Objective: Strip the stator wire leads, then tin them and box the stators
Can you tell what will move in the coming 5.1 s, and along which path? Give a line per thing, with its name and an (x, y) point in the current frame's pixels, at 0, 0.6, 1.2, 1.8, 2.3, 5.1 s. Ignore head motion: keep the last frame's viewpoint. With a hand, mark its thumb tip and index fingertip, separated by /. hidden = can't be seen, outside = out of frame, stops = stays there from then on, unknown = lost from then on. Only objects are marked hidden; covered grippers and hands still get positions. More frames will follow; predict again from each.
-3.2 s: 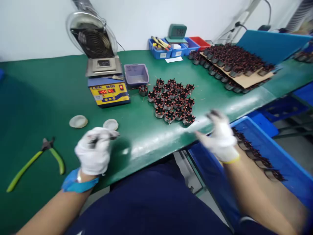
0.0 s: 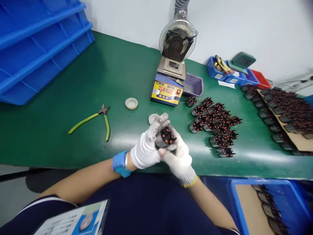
copper-wound stator: (166, 137) (177, 152) (174, 144) (166, 133) (164, 123) outside
right hand: (161, 151)/(169, 128) (176, 159)/(177, 140) (170, 150)/(174, 133) (164, 139)/(168, 125) (163, 129)/(167, 118) outside

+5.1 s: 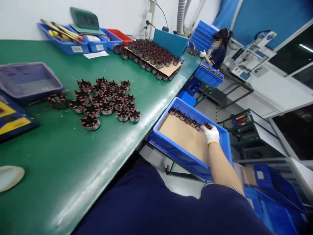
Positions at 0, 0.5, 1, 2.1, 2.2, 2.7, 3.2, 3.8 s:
copper-wound stator: (207, 127) (206, 131) (193, 137) hidden hidden hidden hidden hidden
copper-wound stator: (90, 122) (90, 122) (90, 122) (65, 177) (64, 181) (64, 184) (70, 168) (99, 168)
right hand: (201, 126)/(205, 125) (205, 129)/(210, 128) (125, 135)/(122, 117) (46, 194)/(34, 200) (36, 193)/(35, 201) outside (45, 188)/(33, 192) (55, 216)/(38, 188)

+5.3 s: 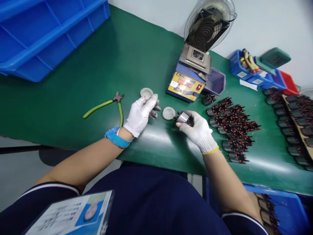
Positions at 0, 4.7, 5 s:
copper-wound stator: (184, 119) outside outside
left hand: (158, 95)/(157, 103) (196, 132)/(193, 127) (198, 146)/(191, 140)
right hand: (177, 124)/(183, 113) (276, 204)/outside (236, 159)/(238, 157)

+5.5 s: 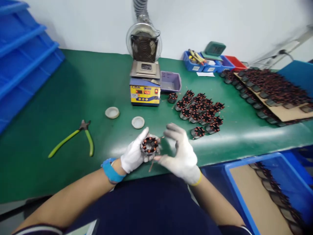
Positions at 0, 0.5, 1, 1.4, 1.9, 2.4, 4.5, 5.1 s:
copper-wound stator: (150, 146) (148, 147) (151, 146) (142, 139) (148, 150) (166, 143) (131, 48) (143, 40)
left hand: (148, 129)/(158, 141) (151, 131)/(157, 150) (150, 129)/(157, 144) (146, 133)/(148, 136) (150, 134)/(153, 149) unknown
right hand: (153, 158)/(160, 134) (155, 138)/(156, 141) (154, 140)/(154, 142) (171, 138)/(171, 127) (154, 156)/(151, 138) (163, 151)/(165, 133) (144, 41)/(159, 55) (151, 54)/(158, 43)

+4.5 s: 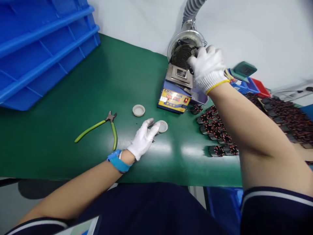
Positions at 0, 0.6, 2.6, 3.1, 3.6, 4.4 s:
copper-wound stator: (194, 59) (205, 50) outside outside outside hidden
copper-wound stator: (216, 151) (216, 151) (216, 151) (216, 151) (216, 151) (176, 145)
right hand: (206, 53)/(205, 67) (197, 63)/(206, 54) outside unknown

